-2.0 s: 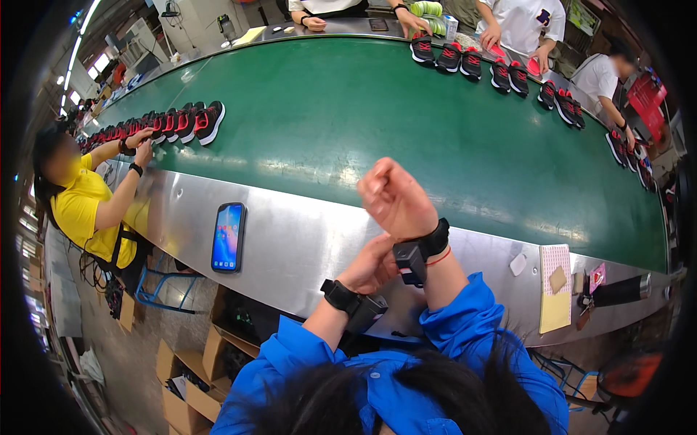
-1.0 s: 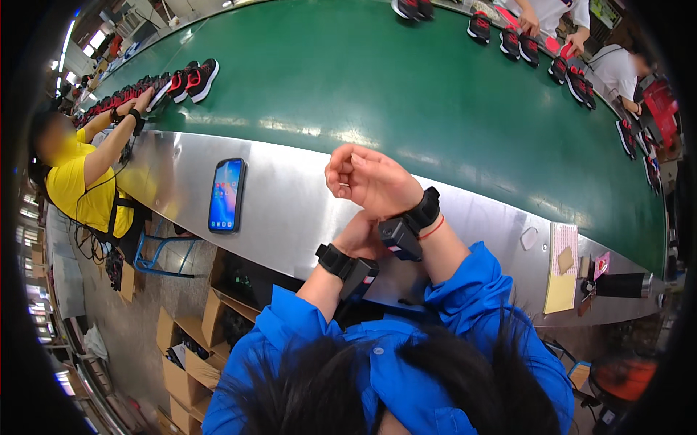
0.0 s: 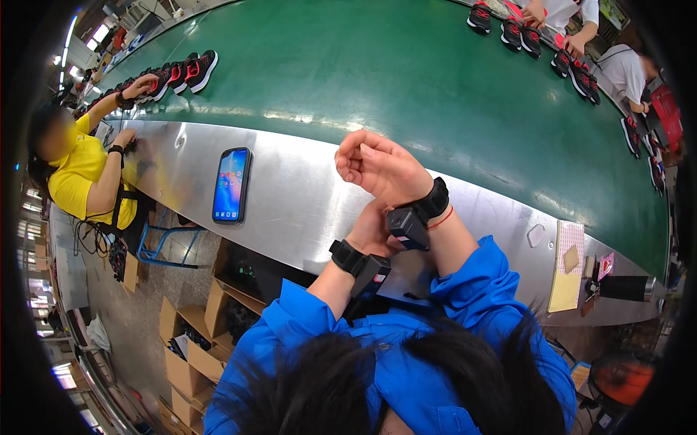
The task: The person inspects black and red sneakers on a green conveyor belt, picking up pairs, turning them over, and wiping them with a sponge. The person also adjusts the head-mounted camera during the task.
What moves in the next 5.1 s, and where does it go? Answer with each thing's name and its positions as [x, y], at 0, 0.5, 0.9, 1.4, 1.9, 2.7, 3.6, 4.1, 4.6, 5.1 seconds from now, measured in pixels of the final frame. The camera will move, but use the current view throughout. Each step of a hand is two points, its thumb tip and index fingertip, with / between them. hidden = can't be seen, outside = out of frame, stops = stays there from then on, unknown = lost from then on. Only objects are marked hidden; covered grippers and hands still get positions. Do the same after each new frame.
black and red sneaker: [479, 16] [479, 16] [479, 16] [479, 16] [479, 16] [460, 24] [403, 91] [422, 82] [422, 74] [419, 58]
black and red sneaker: [511, 33] [511, 33] [511, 33] [511, 33] [511, 33] [489, 25] [373, 89] [380, 80] [378, 70] [369, 59]
left hand: [396, 188]/[413, 196] [392, 189]/[394, 205] [411, 177]/[429, 192] [391, 94]/[394, 99] [407, 108]/[417, 114] [398, 108]/[404, 112] [367, 94]/[358, 81] [366, 99]/[370, 83] [361, 91]/[363, 72] [364, 91]/[351, 61]
right hand: [366, 147]/[343, 147] [375, 139]/[354, 136] [394, 107]/[381, 108] [501, 44]/[502, 49] [464, 27]/[473, 23] [471, 37]/[483, 36] [403, 101]/[431, 87] [434, 98]/[426, 95] [436, 98]/[428, 88] [424, 97]/[445, 67]

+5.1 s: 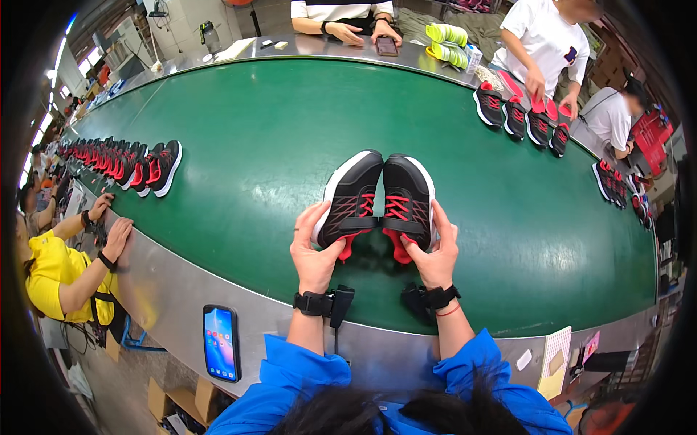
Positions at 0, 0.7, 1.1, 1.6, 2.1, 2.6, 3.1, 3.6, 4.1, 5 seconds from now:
black and red sneaker: [407, 203] [400, 204] [385, 224] [383, 217] [252, 178] stops
black and red sneaker: [348, 201] [360, 202] [351, 205] [344, 208] [215, 171] [218, 187] stops
black and red sneaker: [489, 105] [489, 105] [489, 105] [489, 105] [489, 105] [489, 105] [489, 105] [489, 105] [464, 110] [451, 230]
black and red sneaker: [514, 117] [514, 117] [514, 117] [514, 117] [514, 117] [514, 117] [514, 117] [514, 117] [484, 108] [417, 222]
left hand: [343, 241]/[327, 204] [333, 225]/[331, 203] [356, 234]/[355, 224] [378, 263]/[364, 246] [256, 205]/[238, 190] [378, 227]/[376, 229] [393, 229]/[390, 233] [401, 239]/[397, 243] [404, 236]/[399, 240] [403, 231]/[393, 211]
right hand: [410, 240]/[435, 203] [425, 232]/[420, 215] [418, 237]/[419, 227] [423, 239]/[421, 232] [419, 237]/[418, 231] [420, 238]/[419, 233] [444, 230]/[445, 215] [475, 118]/[495, 119] [470, 127]/[476, 122] [442, 245]/[449, 228]

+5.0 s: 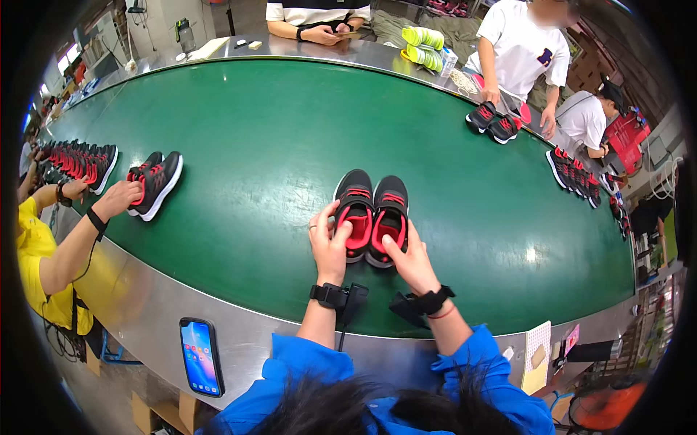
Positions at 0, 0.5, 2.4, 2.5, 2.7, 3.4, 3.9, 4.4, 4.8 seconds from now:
black and red sneaker: [389, 219] [404, 202] [395, 217] [395, 217] [395, 217] [298, 152] [252, 190] stops
black and red sneaker: [353, 212] [356, 203] [359, 205] [359, 205] [359, 205] [253, 164] [216, 189] stops
black and red sneaker: [481, 117] [481, 117] [481, 117] [481, 117] [481, 117] [481, 117] [481, 117] [481, 117] [403, 187]
black and red sneaker: [504, 128] [504, 128] [504, 128] [504, 128] [504, 128] [504, 128] [504, 128] [504, 128] [409, 144]
left hand: [345, 224]/[334, 204] [339, 235]/[344, 210] [327, 225]/[335, 212] [323, 225]/[333, 213] [314, 226]/[327, 222] [341, 235]/[342, 226] [359, 229]/[362, 234] [365, 245]/[366, 250] [342, 233]/[334, 228]
right hand: [386, 238]/[396, 221] [415, 232]/[400, 215] [419, 232]/[421, 216] [420, 232]/[423, 216] [393, 242]/[400, 221] [257, 207]/[262, 158] [425, 128]/[436, 122] [448, 112]/[468, 115] [439, 194]/[431, 173]

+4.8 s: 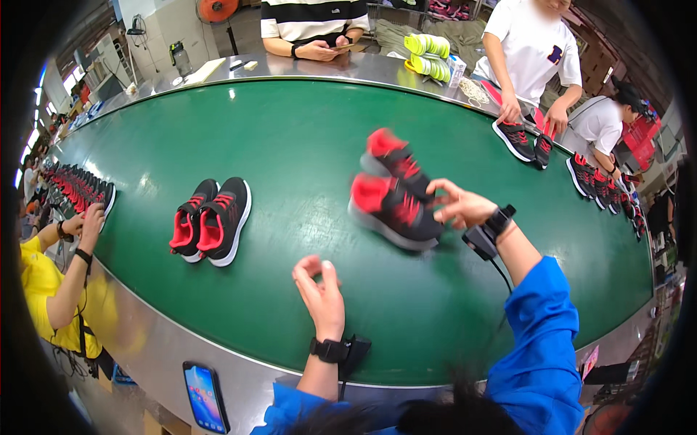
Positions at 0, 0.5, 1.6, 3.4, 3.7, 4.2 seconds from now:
black and red sneaker: [392, 212] [388, 302] [451, 239] [419, 267] [442, 270] [449, 271]
black and red sneaker: [396, 163] [348, 261] [388, 242] [357, 244] [377, 244] [382, 242]
left hand: [325, 264]/[318, 258] [336, 271]/[318, 247] [366, 281]/[354, 244] [384, 285]/[368, 279] [391, 282]/[374, 279] [388, 283]/[374, 280]
right hand: [436, 216]/[427, 192] [400, 306]/[402, 286] [437, 267]/[459, 227] [401, 291]/[408, 273] [400, 290]/[419, 250] [410, 284]/[418, 261]

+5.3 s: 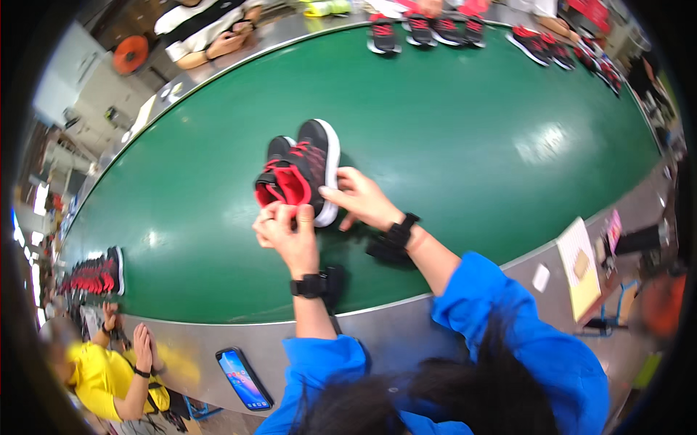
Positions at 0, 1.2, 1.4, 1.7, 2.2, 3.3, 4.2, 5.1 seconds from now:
black and red sneaker: [311, 171] [329, 346] [362, 348] [365, 341] [366, 338] [361, 335] stops
black and red sneaker: [273, 174] [280, 346] stops
small tan sponge: [580, 264] [576, 245] [565, 268] [423, 406] [419, 396] [418, 375] [412, 365] [409, 361]
left hand: [309, 205]/[298, 210] [350, 359]/[342, 362] [373, 364]/[376, 363] [389, 359]/[386, 359] [397, 355]/[393, 362] [396, 352]/[392, 362] [396, 349]/[392, 356] [396, 348]/[394, 353]
right hand: [322, 192]/[329, 179] [569, 246]/[583, 233] [563, 260]/[568, 248] [431, 360]/[426, 345] [419, 353]/[423, 341] [414, 332]/[417, 321] [412, 322]/[412, 315] [412, 317]/[415, 310]

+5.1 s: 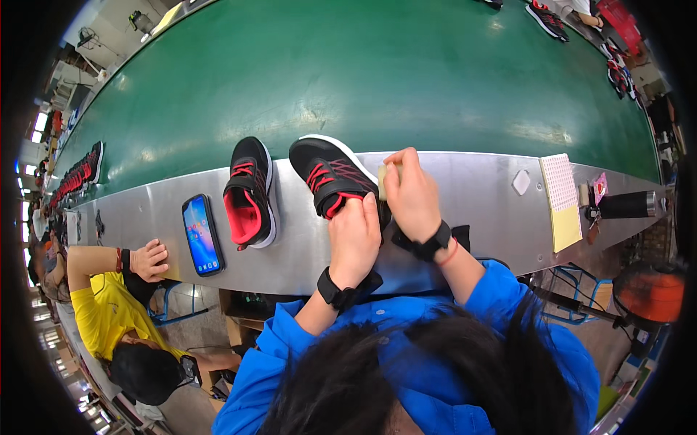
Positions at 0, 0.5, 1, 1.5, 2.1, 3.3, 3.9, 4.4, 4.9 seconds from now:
black and red sneaker: [332, 177] [334, 176] [335, 177] [336, 181] [334, 177] [332, 179] [333, 180] [330, 177] [293, 195]
small tan sponge: [384, 182] [389, 186] [388, 186] [386, 176] [388, 179] [386, 188] [391, 178] [445, 178] [488, 196]
left hand: [370, 197]/[366, 212] [371, 195]/[366, 211] [370, 191]/[367, 209] [367, 194]/[363, 211] [368, 191]/[366, 207] [369, 190]/[366, 205] [366, 192]/[366, 204] [352, 199]/[344, 213] [302, 245]/[283, 221]
right hand: [392, 168]/[396, 163] [397, 171]/[400, 165] [393, 172]/[398, 168] [395, 157]/[398, 153] [394, 166]/[399, 162] [391, 168]/[398, 164] [395, 161]/[402, 159] [442, 168]/[452, 160] [488, 196]/[495, 176]

